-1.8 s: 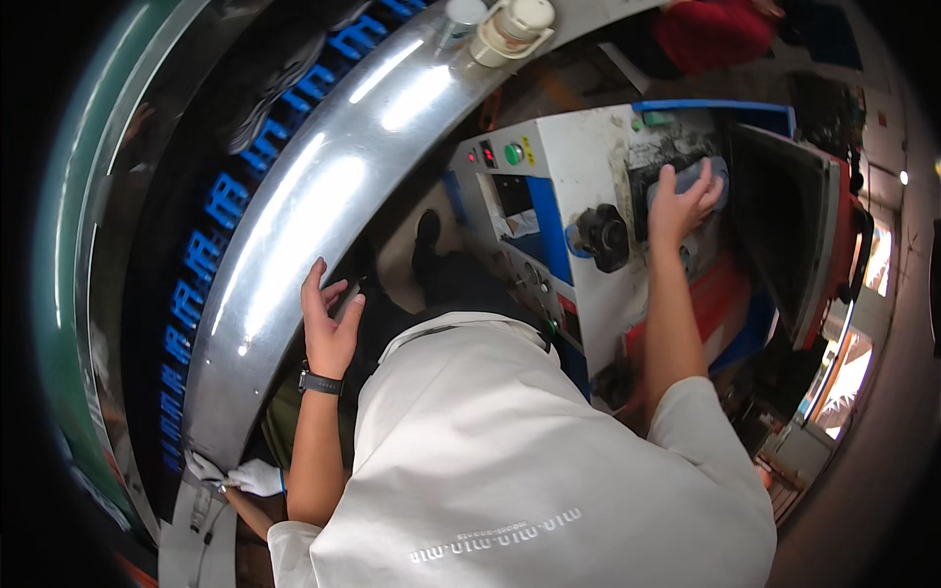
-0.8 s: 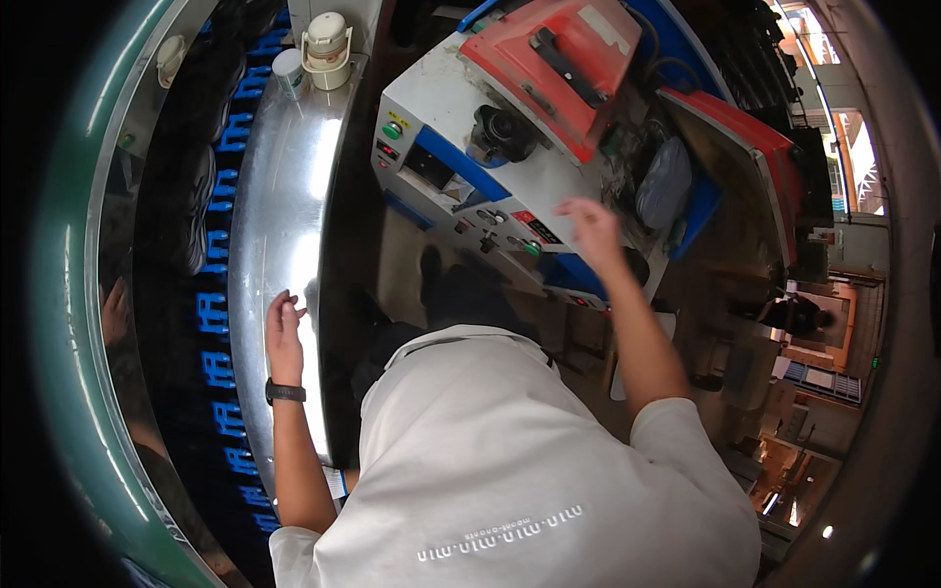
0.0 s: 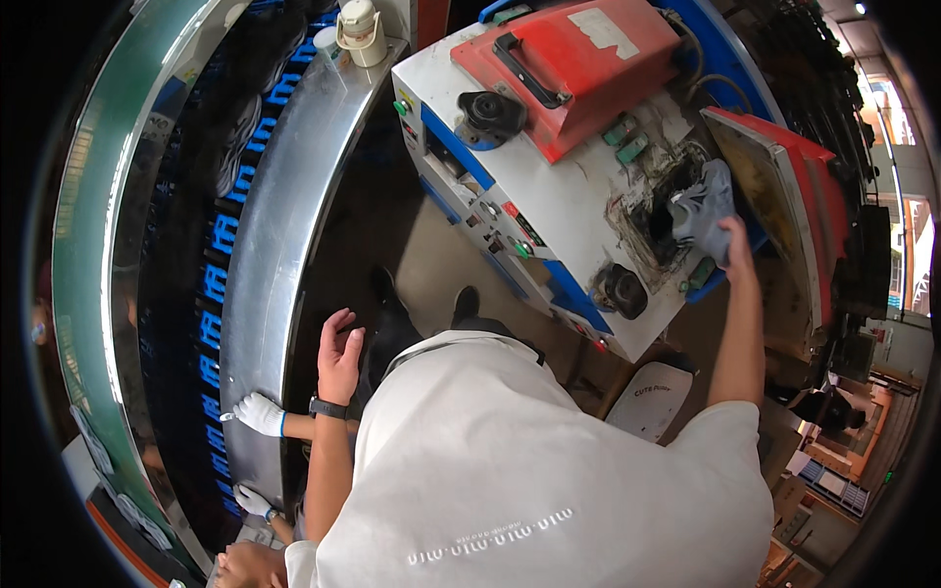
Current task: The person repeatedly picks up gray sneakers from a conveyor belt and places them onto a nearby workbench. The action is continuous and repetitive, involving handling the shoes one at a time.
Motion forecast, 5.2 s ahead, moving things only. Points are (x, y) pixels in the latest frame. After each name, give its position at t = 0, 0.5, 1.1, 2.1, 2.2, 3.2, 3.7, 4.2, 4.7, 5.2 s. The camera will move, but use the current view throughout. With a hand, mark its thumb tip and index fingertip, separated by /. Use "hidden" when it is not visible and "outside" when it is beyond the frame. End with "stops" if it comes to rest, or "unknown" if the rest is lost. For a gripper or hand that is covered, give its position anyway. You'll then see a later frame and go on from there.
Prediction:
gray sneaker: (706, 213) (455, 196) (214, 237) (213, 228) stops
gray sneaker: hidden hidden hidden hidden hidden (180, 362) (294, 386) (486, 188) (702, 244) (690, 213)
left hand: (355, 331)/(348, 310) (410, 275)/(419, 237) (217, 261)/(199, 258) (160, 286)/(145, 266) (160, 280)/(148, 258) (172, 370)/(165, 380) (243, 429)/(240, 424) (280, 286)/(276, 258) (236, 302)/(243, 299) (296, 300)/(303, 299)
right hand: (718, 220)/(724, 218) (539, 278)/(531, 191) (430, 244)/(433, 217) (303, 214)/(290, 191) (302, 213)/(289, 190) (302, 211)/(287, 187) (315, 345)/(240, 334) (488, 216)/(482, 167) (718, 232)/(725, 236) (684, 201)/(710, 213)

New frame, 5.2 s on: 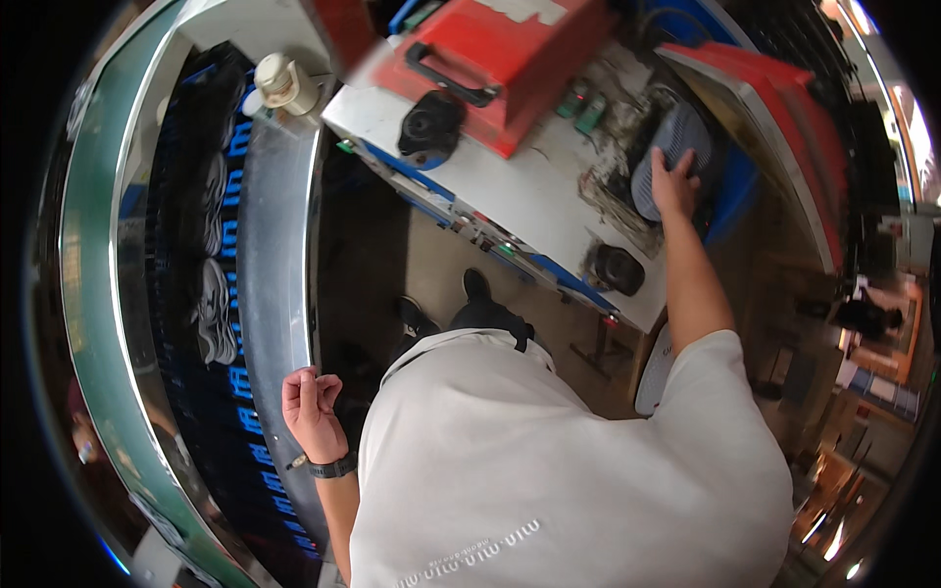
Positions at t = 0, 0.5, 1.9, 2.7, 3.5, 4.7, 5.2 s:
gray sneaker: hidden hidden (518, 35) (257, 330) hidden hidden hidden
left hand: (300, 377)/(306, 373) (319, 397)/(323, 393) (288, 416)/(295, 407) (262, 349)/(268, 335) (228, 410)/(218, 408) (377, 412)/(353, 404) (404, 418)/(374, 409)
right hand: (658, 155)/(690, 159) (586, 356)/(585, 358) (480, 44)/(541, 20) (275, 341)/(253, 297) (447, 297)/(438, 271) (472, 314)/(461, 296) (527, 332)/(516, 327)

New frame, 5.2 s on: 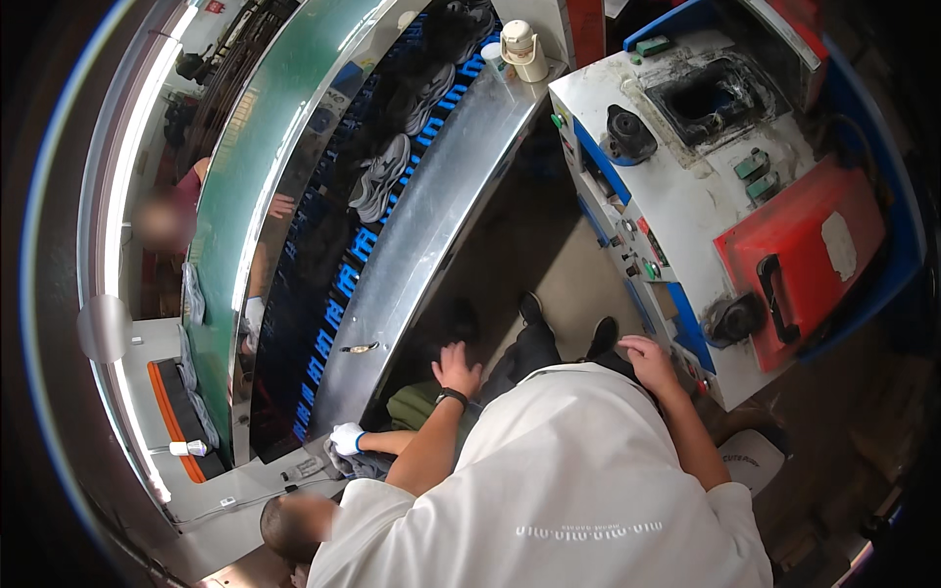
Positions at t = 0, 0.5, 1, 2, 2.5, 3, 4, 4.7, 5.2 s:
gray sneaker: hidden hidden hidden hidden hidden (815, 260) (661, 184) (414, 255) (350, 234)
left hand: (477, 365)/(459, 341) (454, 308)/(423, 293) (445, 295)/(422, 281) (443, 310)/(417, 286) (524, 235)/(513, 219) (530, 226)/(524, 213) (485, 284)/(489, 275) (415, 277)/(413, 273) (353, 264)/(338, 259)
right hand: (629, 350)/(622, 341) (652, 274)/(670, 230) (659, 269)/(670, 227) (645, 259)/(658, 233) (634, 246)/(649, 223) (723, 259)/(743, 228) (700, 255)/(726, 173) (449, 247)/(440, 234) (457, 203)/(445, 182)

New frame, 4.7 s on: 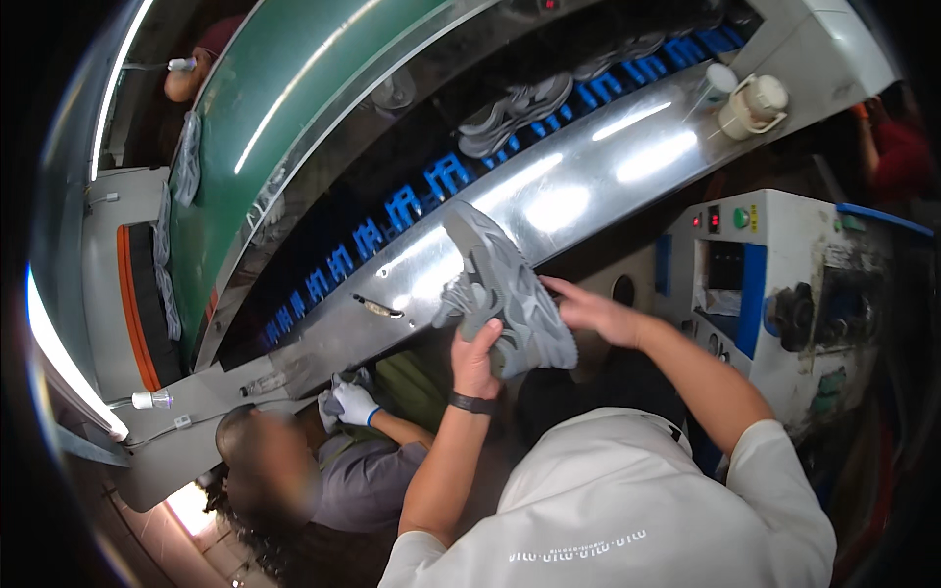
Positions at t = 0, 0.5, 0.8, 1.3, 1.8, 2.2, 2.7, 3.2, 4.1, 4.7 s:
gray sneaker: (507, 294) (410, 188) (416, 176) (423, 170) stops
left hand: (497, 322)/(489, 302) (401, 224)/(382, 207) (393, 200)/(379, 179) (431, 221)/(379, 214) (471, 259)/(435, 243) (471, 257)/(435, 242) (471, 257)/(436, 242) (480, 255)/(443, 238) unknown
right hand: (561, 316)/(546, 272) (564, 209)/(562, 175) stops

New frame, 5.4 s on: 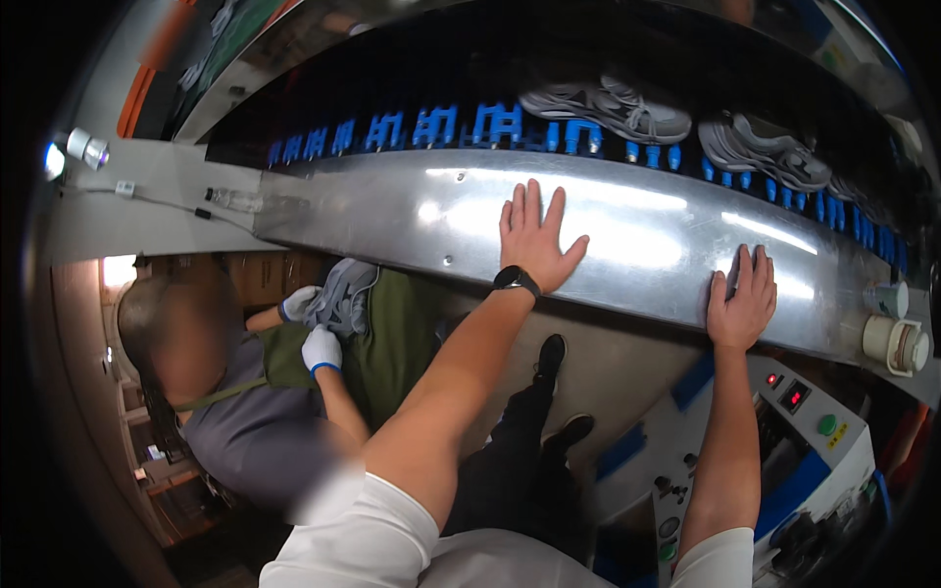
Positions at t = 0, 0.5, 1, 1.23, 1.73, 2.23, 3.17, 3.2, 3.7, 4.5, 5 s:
gray sneaker: hidden hidden hidden hidden hidden (535, 303) outside outside outside hidden hidden
left hand: (582, 240)/(558, 191) (511, 182)/(507, 173) outside outside (462, 7)/(471, 14) (420, 329)/(448, 254) (547, 393)/(556, 380) (540, 387)/(548, 374) (515, 352)/(519, 331) (526, 339)/(532, 323) (504, 331)/(505, 318)
right hand: (721, 276)/(745, 248) (711, 283)/(740, 252) (711, 284)/(736, 254) (711, 283)/(736, 254) (710, 283)/(736, 251) (722, 291)/(709, 276) outside outside outside outside outside

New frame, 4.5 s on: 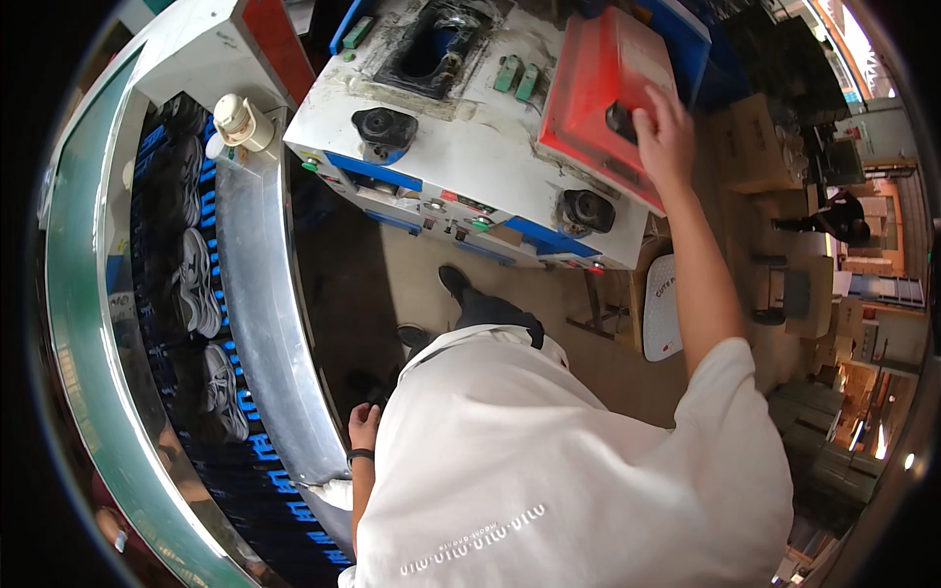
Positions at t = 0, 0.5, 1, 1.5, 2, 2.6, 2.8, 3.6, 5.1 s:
gray sneaker: hidden hidden hidden hidden hidden (301, 478) (308, 415) (468, 35) hidden
red press lid with black handle: (610, 106) (592, 96) stops
left hand: (374, 406)/(368, 403) (383, 417)/(379, 416) (399, 431)/(395, 435) (321, 490)/(318, 504) (276, 520)/(284, 526) (337, 496)/(327, 492) (319, 454)/(293, 429) (292, 372)/(278, 362) (333, 376)/(331, 371)
right hand: (637, 118)/(646, 94) (594, 128)/(608, 103) (387, 258)/(360, 234) (386, 283)/(374, 283) (393, 302)/(388, 301) (335, 326)/(333, 323) (265, 296)/(297, 323) (450, 14)/(488, 9) (405, 247)/(406, 242)

